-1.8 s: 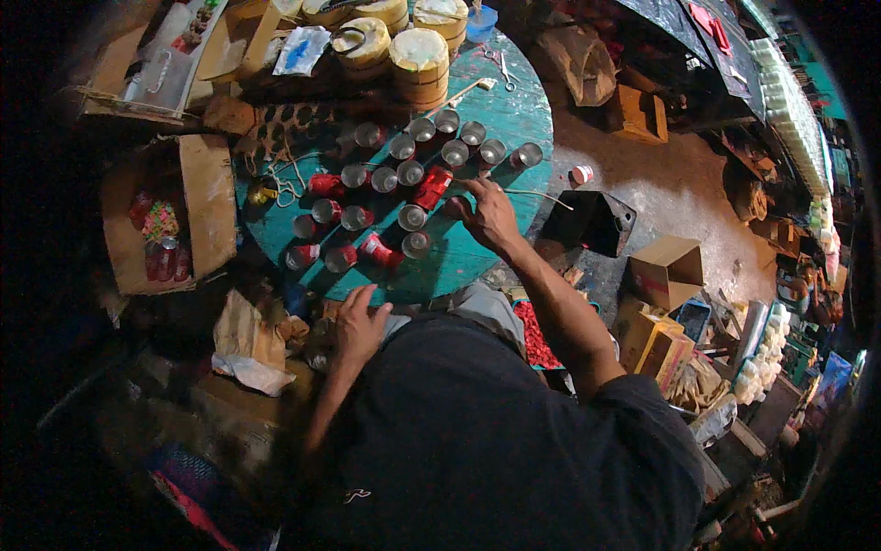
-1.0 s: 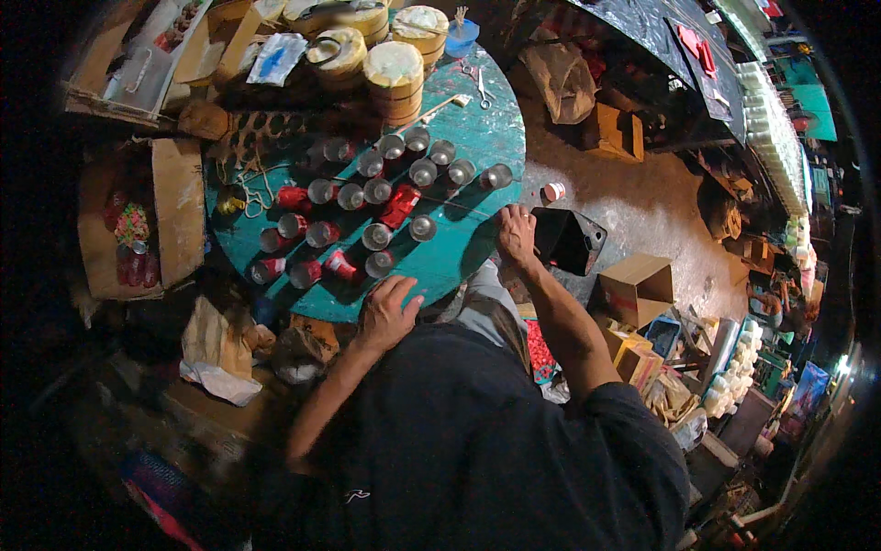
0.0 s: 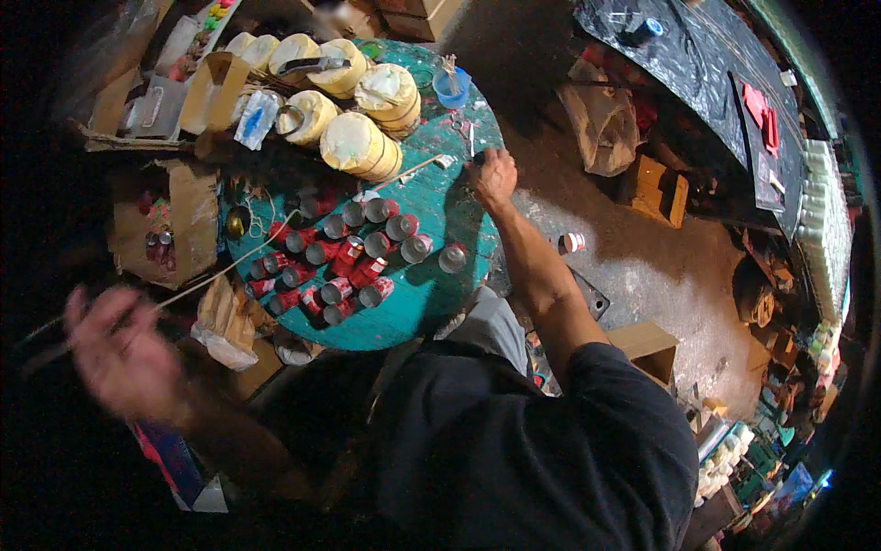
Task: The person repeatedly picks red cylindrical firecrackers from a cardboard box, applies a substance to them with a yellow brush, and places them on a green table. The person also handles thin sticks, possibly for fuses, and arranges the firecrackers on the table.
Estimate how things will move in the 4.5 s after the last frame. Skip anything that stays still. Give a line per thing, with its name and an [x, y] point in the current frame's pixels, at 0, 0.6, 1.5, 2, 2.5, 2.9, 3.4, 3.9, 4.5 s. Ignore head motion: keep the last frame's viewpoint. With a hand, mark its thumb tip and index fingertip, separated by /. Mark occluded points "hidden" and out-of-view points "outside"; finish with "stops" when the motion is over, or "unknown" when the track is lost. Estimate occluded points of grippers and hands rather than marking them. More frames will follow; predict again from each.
metal scissors: [468, 135] [494, 147] [361, 271] [433, 332] [479, 233] [453, 218] [496, 246] [456, 325] [437, 310]
long pale wick string: [220, 271] [269, 272] [328, 274] [378, 284] [413, 291] [434, 295] [446, 273] [449, 262] [447, 264]
left hand: [99, 326]/[110, 280] [175, 377]/[184, 364] [364, 300]/[372, 308] [405, 353]/[409, 336] [373, 344]/[372, 336] [409, 315]/[409, 313] [424, 288]/[423, 282] [420, 278]/[422, 273] [423, 280]/[423, 276]
right hand: [469, 167]/[485, 156] [518, 153]/[515, 148] [398, 273]/[403, 269] [439, 332]/[437, 327] [475, 247]/[492, 232] [468, 235]/[472, 222] [501, 236]/[501, 232] [459, 339]/[462, 342] [438, 317]/[443, 325]

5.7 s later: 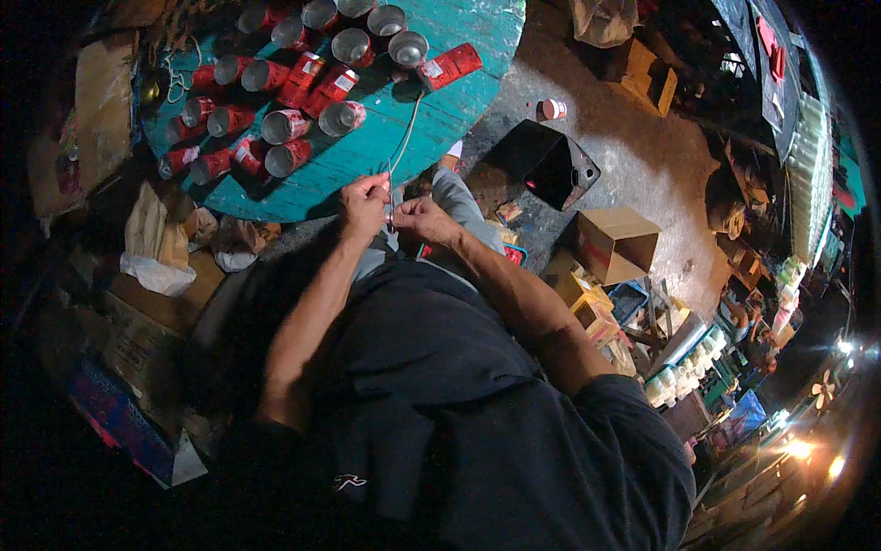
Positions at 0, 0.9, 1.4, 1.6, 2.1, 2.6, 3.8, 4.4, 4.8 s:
metal scissors: [390, 201] [420, 156] [415, 140] [396, 140] [423, 161] [378, 142] [375, 203] [368, 198] [368, 197]
long pale wick string: [406, 138] [400, 195] [371, 155] [374, 154] [382, 129] [402, 124] [397, 135] stops
short pale wick piece: hidden [380, 118] [380, 118] [380, 118] [379, 126] [381, 117] [389, 132] stops
left hand: [385, 184]/[388, 176] [389, 209]/[388, 189] [370, 192]/[373, 185] [370, 191]/[372, 183] [374, 170]/[373, 163] [368, 172]/[368, 162] stops
right hand: [389, 219]/[394, 228] [411, 175]/[421, 154] [418, 152]/[427, 128] [400, 161]/[410, 143] [410, 182]/[415, 181] [376, 167]/[377, 156] [369, 214]/[374, 228] [361, 212]/[365, 221] [362, 212]/[367, 222]

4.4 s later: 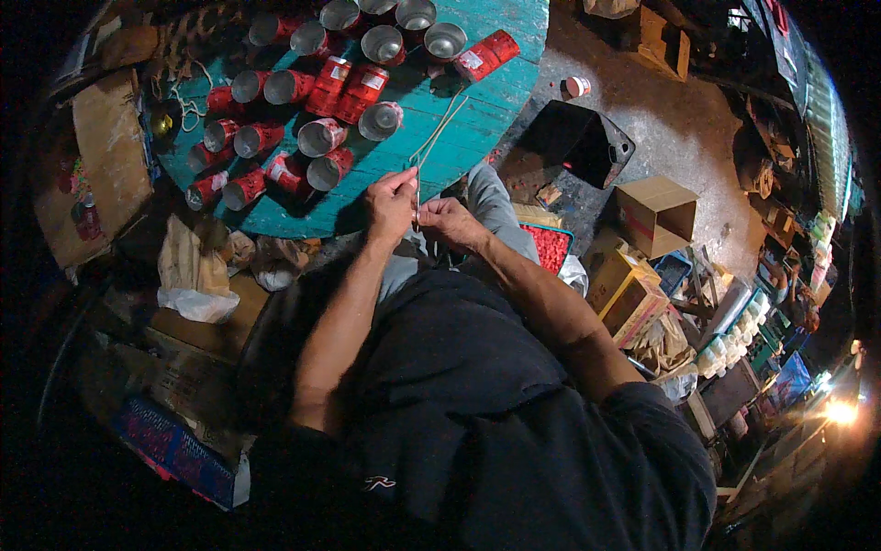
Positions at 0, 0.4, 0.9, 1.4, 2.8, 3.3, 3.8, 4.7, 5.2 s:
metal scissors: [417, 200] [416, 199] [416, 200] [465, 147] [431, 198] [432, 196] [432, 198] [429, 195] [446, 169]
long pale wick string: [438, 134] [440, 133] [423, 145] [439, 190] [444, 135] [444, 130] [447, 131] [446, 132] [430, 199]
short pale wick piece: [434, 129] [436, 127] [446, 127] [446, 127] [443, 133] [443, 129] [448, 129] [451, 126] [459, 109]
left hand: [413, 181]/[415, 169] [412, 180]/[416, 168] [406, 187]/[406, 174] [426, 204]/[425, 192] [427, 179]/[429, 170] [427, 179]/[429, 167] [425, 183]/[427, 168] [423, 185]/[425, 171] [421, 200]/[415, 182]
right hand: [412, 215]/[417, 224] [413, 216]/[419, 225] [415, 217]/[421, 221] [456, 171]/[469, 149] [425, 215]/[431, 223] [426, 210]/[434, 221] [427, 217]/[436, 227] [425, 213]/[434, 222] [441, 198]/[450, 173]

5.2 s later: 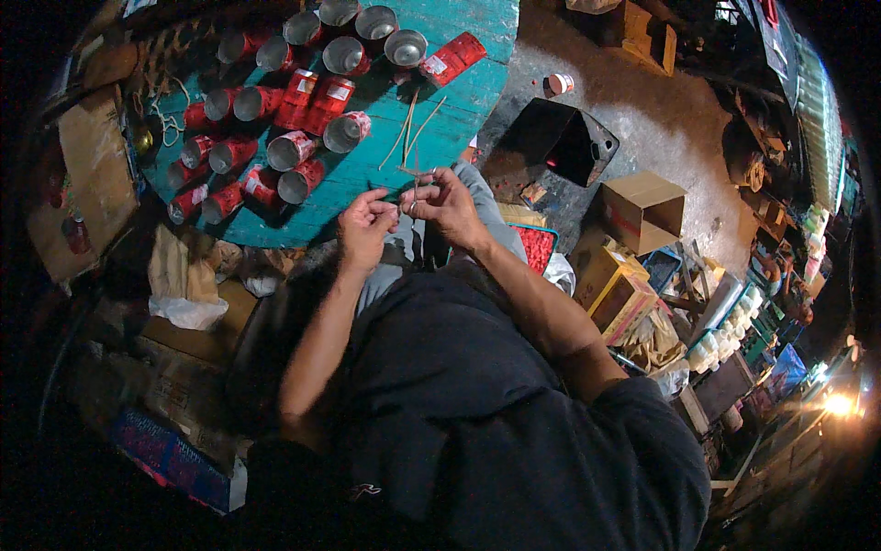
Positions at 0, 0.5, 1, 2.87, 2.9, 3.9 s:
metal scissors: [416, 176] [487, 107] [500, 160] [425, 174] [423, 187] [406, 205]
long pale wick string: [402, 207] [414, 164] [451, 91] [442, 103] [443, 118] [401, 175]
left hand: [393, 208]/[387, 190] [402, 196]/[401, 192] [425, 132]/[423, 131] [419, 160]/[422, 143] [417, 170]/[420, 153] [398, 202]/[394, 182]
right hand: [412, 206]/[421, 180] [464, 119]/[478, 106] [480, 182]/[479, 178] [418, 194]/[425, 209] [417, 202]/[423, 216] [404, 222]/[408, 231]

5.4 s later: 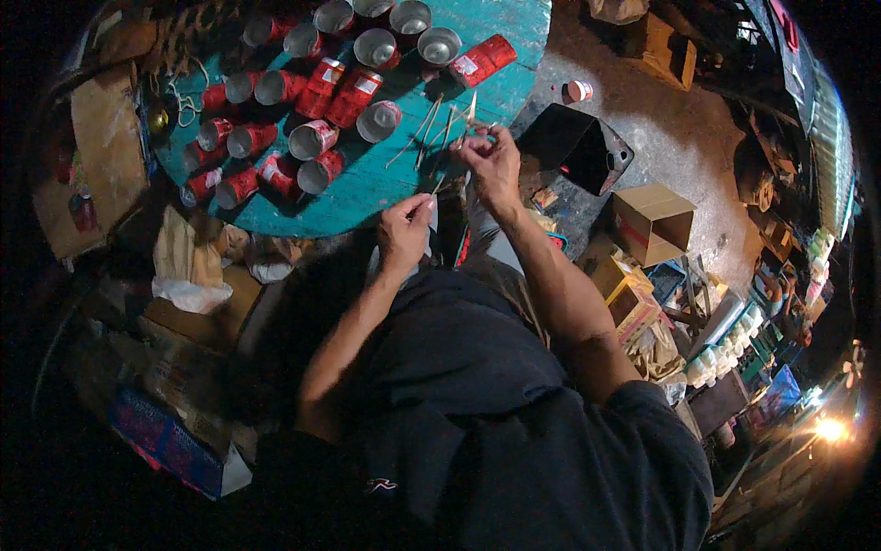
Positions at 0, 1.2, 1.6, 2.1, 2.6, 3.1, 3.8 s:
metal scissors: [471, 121] [444, 213] [438, 209] [434, 199] [433, 186] [463, 106] [520, 110]
long pale wick string: [442, 182] [446, 143] [444, 140] [443, 142] [426, 212] [436, 166] [444, 134]
left hand: [431, 205]/[427, 198] [434, 190]/[432, 182] [429, 187]/[430, 178] [424, 195]/[425, 182] [427, 222]/[420, 199] [426, 192]/[419, 182] [449, 167]/[414, 142]
right hand: [460, 146]/[475, 131] [443, 230]/[448, 237] [434, 221]/[441, 232] [430, 223]/[434, 232] [438, 213]/[443, 193] [464, 135]/[471, 118] [502, 133]/[511, 121]

